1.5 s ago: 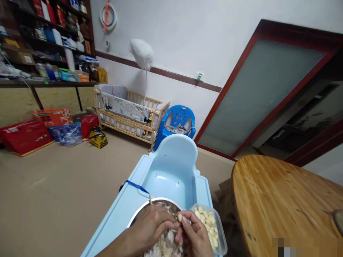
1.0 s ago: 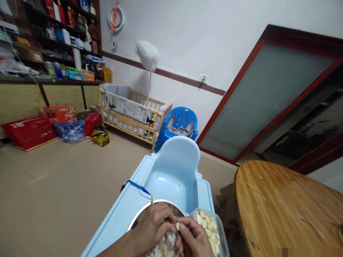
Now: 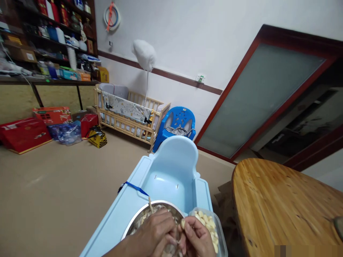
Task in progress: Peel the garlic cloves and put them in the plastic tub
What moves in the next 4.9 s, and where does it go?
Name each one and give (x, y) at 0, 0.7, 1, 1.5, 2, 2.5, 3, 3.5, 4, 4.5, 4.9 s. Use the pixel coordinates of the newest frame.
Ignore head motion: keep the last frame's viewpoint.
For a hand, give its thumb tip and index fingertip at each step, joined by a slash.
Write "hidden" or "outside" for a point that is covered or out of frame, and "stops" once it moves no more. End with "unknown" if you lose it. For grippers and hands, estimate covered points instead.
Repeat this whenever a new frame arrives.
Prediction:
left hand: (170, 234)/(172, 244) (168, 224)/(173, 230) (169, 217)/(171, 224) (168, 209)/(174, 209) (167, 205)/(171, 204) (166, 203)/(170, 199) (165, 212)/(172, 215) (154, 235)/(160, 238) (148, 253)/(163, 239) (148, 252)/(159, 248) (166, 252)/(175, 254)
right hand: (183, 222)/(181, 226) (186, 224)/(184, 220) (223, 223)/(222, 224) (209, 219)/(205, 217) (176, 229)/(171, 231) (167, 232)/(164, 238) (173, 242)/(167, 251) (169, 250)/outside outside (178, 246)/(169, 241) outside

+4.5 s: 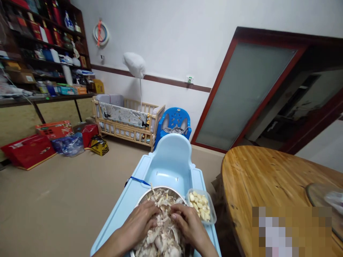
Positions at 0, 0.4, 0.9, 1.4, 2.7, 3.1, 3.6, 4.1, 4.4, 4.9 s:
plump garlic clove: hidden hidden hidden hidden (181, 205) (180, 204) (174, 211) (171, 211) (170, 212) (167, 207)
left hand: (153, 220)/(161, 217) (166, 216)/(173, 217) (175, 223)/(175, 227) (169, 231)/(163, 234) (167, 231)/(173, 229) (168, 222)/(174, 220) (165, 208)/(172, 208) (163, 211)/(165, 220) (165, 213)/(166, 222) (164, 209)/(169, 198)
right hand: (175, 213)/(169, 211) (189, 225)/(184, 231) (187, 224)/(183, 229) (186, 220)/(179, 220) (176, 209)/(175, 201) (176, 208)/(175, 200) (166, 216)/(166, 204) (166, 217)/(167, 205) (170, 217)/(168, 208) (172, 218)/(168, 213)

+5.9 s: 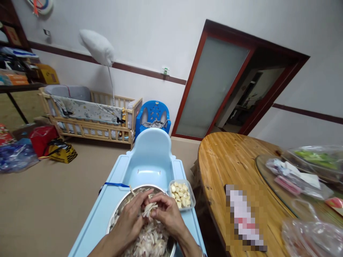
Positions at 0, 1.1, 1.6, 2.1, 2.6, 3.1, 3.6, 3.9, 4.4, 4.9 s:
plump garlic clove: (151, 210) (149, 206) (149, 208) (148, 206) (150, 204) (153, 197) (151, 195) (149, 194) (147, 205) (152, 199)
left hand: (144, 213)/(153, 191) (139, 212)/(155, 197) (145, 209)/(155, 205) (151, 206)/(157, 200) (147, 208)/(156, 202) (150, 199)/(158, 192) (150, 205)/(155, 192) (147, 196)/(146, 187) unknown
right hand: (151, 214)/(150, 202) (148, 207)/(148, 201) (151, 206)/(148, 206) (149, 206)/(153, 209) (150, 204)/(154, 206) (154, 194)/(154, 200) (153, 187)/(153, 198) (151, 190)/(151, 201) (149, 190)/(150, 201) (154, 194)/(154, 196)

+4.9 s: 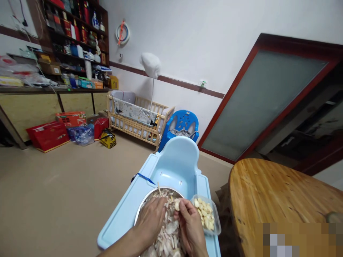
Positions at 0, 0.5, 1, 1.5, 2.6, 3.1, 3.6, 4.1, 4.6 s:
plump garlic clove: (177, 205) (180, 209) (175, 213) (172, 216) (173, 212) (172, 211) (171, 212) (171, 215) (180, 209)
left hand: (162, 206)/(168, 205) (165, 208)/(169, 208) (171, 212)/(178, 212) (169, 205)/(174, 212) (168, 211)/(171, 217) (169, 211)/(174, 212) (169, 211)/(169, 218) (166, 209)/(168, 217) (165, 209)/(168, 217)
right hand: (181, 200)/(180, 202) (182, 205)/(183, 202) (177, 210)/(176, 210) (173, 210)/(172, 213) (173, 213)/(172, 209) (172, 212)/(169, 206) (169, 217)/(167, 206) (170, 217)/(168, 209) (179, 211)/(180, 205)

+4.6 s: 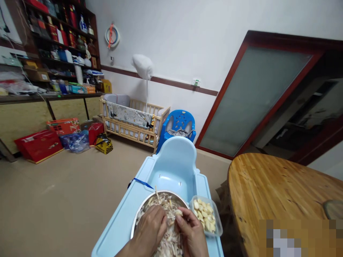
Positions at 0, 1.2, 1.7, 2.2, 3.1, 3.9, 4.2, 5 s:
plump garlic clove: (178, 213) (171, 215) (172, 216) (173, 217) (182, 218) (176, 219) (175, 221) (176, 218)
left hand: (163, 214)/(167, 223) (169, 217)/(170, 227) (170, 217)/(167, 230) (168, 219)/(168, 230) (165, 220)/(165, 229) (165, 216)/(172, 220) (165, 218)/(171, 221) (168, 220)/(180, 218)
right hand: (177, 216)/(178, 208) (172, 218)/(169, 211) (174, 212)/(169, 208) (176, 212)/(171, 214) (184, 212)/(182, 211) (179, 223)/(180, 211) (177, 227)/(178, 215) (178, 221)/(179, 211)

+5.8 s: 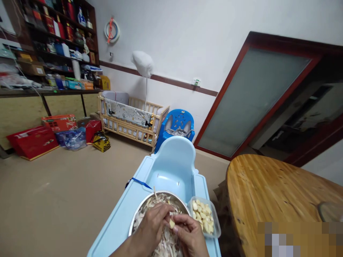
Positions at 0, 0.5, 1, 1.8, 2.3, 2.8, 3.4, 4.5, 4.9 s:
plump garlic clove: (172, 223) (175, 221) (176, 220) (177, 214) (174, 220) (173, 221) (176, 216) (198, 212) hidden
left hand: (163, 220)/(175, 215) (168, 222)/(180, 217) (168, 225)/(182, 218) (168, 218)/(178, 213) (167, 215)/(177, 213) (167, 219)/(180, 211) (168, 218)/(181, 211) (170, 220)/(182, 217) (169, 213)/(177, 210)
right hand: (173, 229)/(176, 218) (177, 226)/(181, 216) (178, 222)/(177, 210) (179, 214)/(178, 208) (175, 223)/(174, 217) (175, 225)/(175, 221) (178, 219)/(179, 213) (200, 211)/(201, 207) (214, 213)/(211, 209)

